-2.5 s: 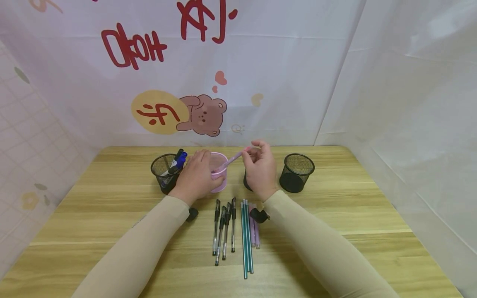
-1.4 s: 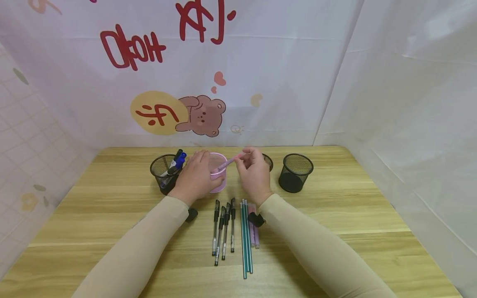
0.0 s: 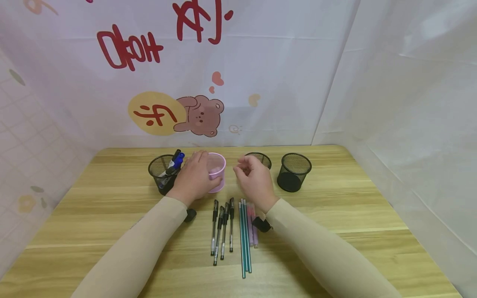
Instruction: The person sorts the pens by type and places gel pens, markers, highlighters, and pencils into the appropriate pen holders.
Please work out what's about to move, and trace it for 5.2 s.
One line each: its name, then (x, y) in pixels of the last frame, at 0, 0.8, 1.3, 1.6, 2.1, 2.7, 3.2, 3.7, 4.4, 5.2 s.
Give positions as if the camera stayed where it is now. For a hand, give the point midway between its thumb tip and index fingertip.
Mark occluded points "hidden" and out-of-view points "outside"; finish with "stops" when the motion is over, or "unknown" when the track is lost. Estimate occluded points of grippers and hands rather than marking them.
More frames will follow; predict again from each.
purple highlighter with pink cap: (254, 227) (254, 227) (254, 227) (254, 227) (259, 227) (265, 227) stops
right hand: (236, 165) (249, 199) (251, 208) (251, 212) (255, 213) stops

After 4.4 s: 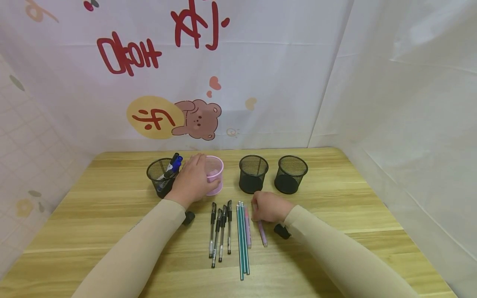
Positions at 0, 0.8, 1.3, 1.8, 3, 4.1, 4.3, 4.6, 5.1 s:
purple highlighter with pink cap: (262, 227) (262, 227) (261, 223) (258, 215) (248, 192) (239, 170) (238, 169) (236, 165) (233, 161)
right hand: (256, 215) (255, 214) (256, 207) (255, 199) (249, 180) (247, 159) (246, 156) (246, 153) (245, 148)

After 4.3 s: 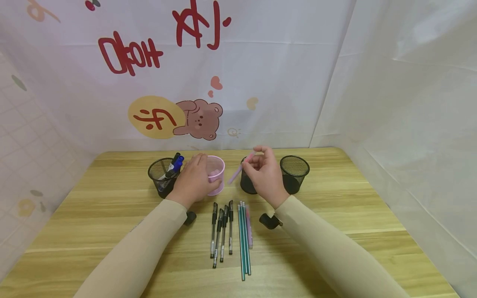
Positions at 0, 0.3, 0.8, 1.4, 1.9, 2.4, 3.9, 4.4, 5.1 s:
purple highlighter with pink cap: (240, 169) (238, 166) (234, 161) (231, 161) (230, 163) (229, 164) hidden hidden hidden
right hand: (248, 156) (247, 153) (246, 148) (242, 150) (241, 152) (240, 154) (235, 159) (235, 163) (238, 174)

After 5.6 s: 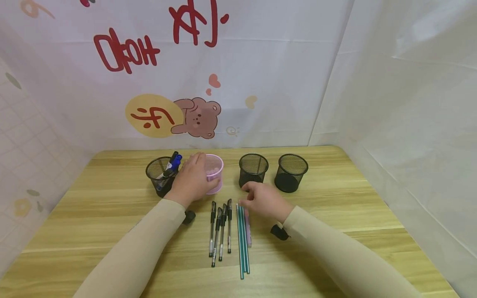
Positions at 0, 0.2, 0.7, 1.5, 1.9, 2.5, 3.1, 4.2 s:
purple highlighter with pink cap: (248, 227) (248, 227) (250, 227) (255, 230) (256, 231) (256, 231) (255, 225) (251, 207)
right hand: (241, 199) (242, 206) (245, 212) (249, 215) (250, 216) (249, 216) (250, 209) (248, 193)

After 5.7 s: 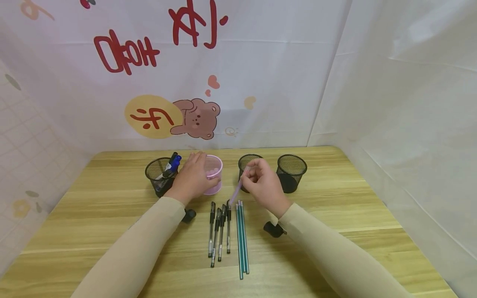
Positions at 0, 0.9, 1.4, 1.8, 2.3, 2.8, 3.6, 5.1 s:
purple highlighter with pink cap: (238, 187) (234, 166) (231, 161) (229, 159) (228, 160) (227, 161) (224, 162) (216, 168)
right hand: (245, 173) (244, 154) (244, 148) (243, 146) (239, 149) (238, 151) (236, 154) (227, 162)

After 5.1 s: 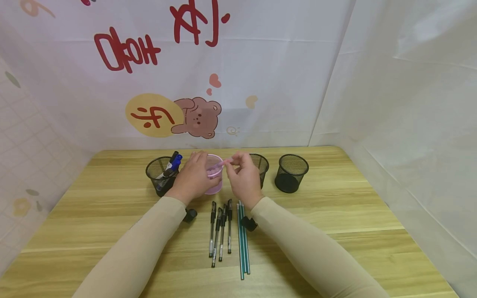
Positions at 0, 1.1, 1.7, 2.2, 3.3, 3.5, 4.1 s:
right hand: (229, 161) (240, 157) (254, 153) (257, 157) (254, 161) stops

